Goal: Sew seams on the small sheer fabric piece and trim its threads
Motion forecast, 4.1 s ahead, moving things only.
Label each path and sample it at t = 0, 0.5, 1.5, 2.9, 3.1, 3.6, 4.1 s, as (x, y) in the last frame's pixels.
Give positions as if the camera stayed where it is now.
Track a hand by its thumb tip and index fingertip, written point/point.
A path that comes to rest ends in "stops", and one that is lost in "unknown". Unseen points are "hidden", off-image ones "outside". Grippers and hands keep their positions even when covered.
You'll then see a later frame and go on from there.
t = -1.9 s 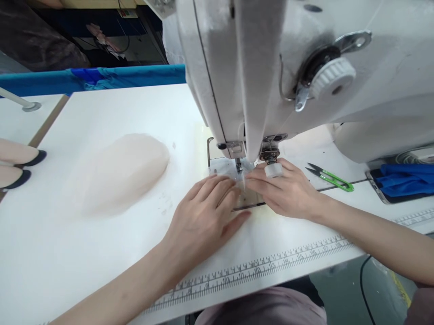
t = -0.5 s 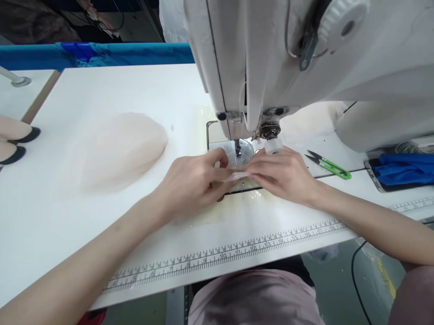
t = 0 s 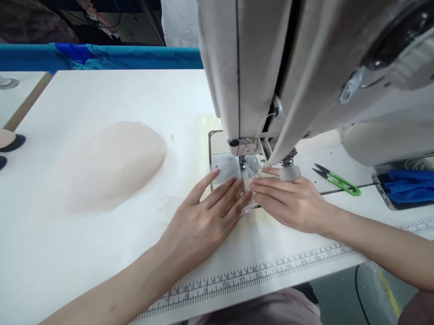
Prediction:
small sheer fabric piece: (242, 183) (243, 180) (241, 172) (241, 167) stops
left hand: (240, 209)/(253, 193) (239, 207)/(253, 192) (237, 197)/(249, 182) (237, 192)/(246, 177) stops
right hand: (260, 197)/(257, 200) (261, 194)/(257, 199) (261, 185)/(252, 187) (254, 190)/(249, 182) (254, 189)/(250, 182) (255, 188)/(248, 179) (267, 178)/(254, 179)

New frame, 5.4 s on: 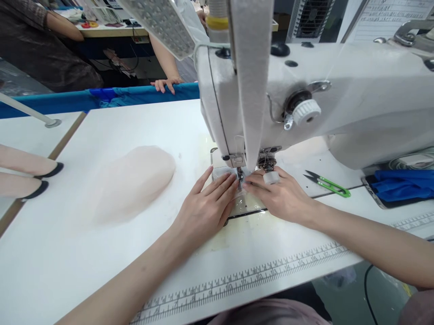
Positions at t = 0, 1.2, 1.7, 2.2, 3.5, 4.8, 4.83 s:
small sheer fabric piece: (239, 178) (205, 226) (220, 227) (224, 220) (229, 249) (227, 255) (227, 255)
green thread snips: (329, 185) (329, 185) (329, 185) (329, 185) (325, 189) (245, 254) (245, 254)
left hand: (234, 199)/(244, 184) (163, 224)/(193, 216) (206, 225)/(213, 223) (206, 227)/(217, 217) (232, 235)/(236, 234) (234, 238)/(236, 246) (234, 238)/(236, 246)
right hand: (257, 189)/(246, 187) (223, 229)/(222, 216) (232, 221)/(233, 210) (241, 213)/(239, 202) (319, 192)/(309, 179) (244, 246)/(225, 231) (244, 245)/(225, 232)

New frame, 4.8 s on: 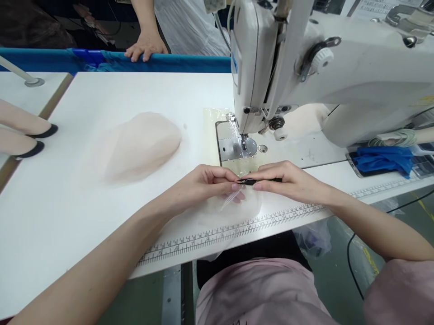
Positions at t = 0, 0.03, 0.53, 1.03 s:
small sheer fabric piece: (237, 199) (237, 198) (234, 195) (238, 185)
green thread snips: (260, 181) (260, 181) (311, 155) (347, 166)
left hand: (244, 186)/(245, 193) (244, 186)/(245, 193) (240, 176)/(243, 174) (244, 181)/(250, 168)
right hand: (254, 187)/(236, 181) (254, 187)/(236, 181) (306, 157)/(302, 147) (239, 194)/(239, 197)

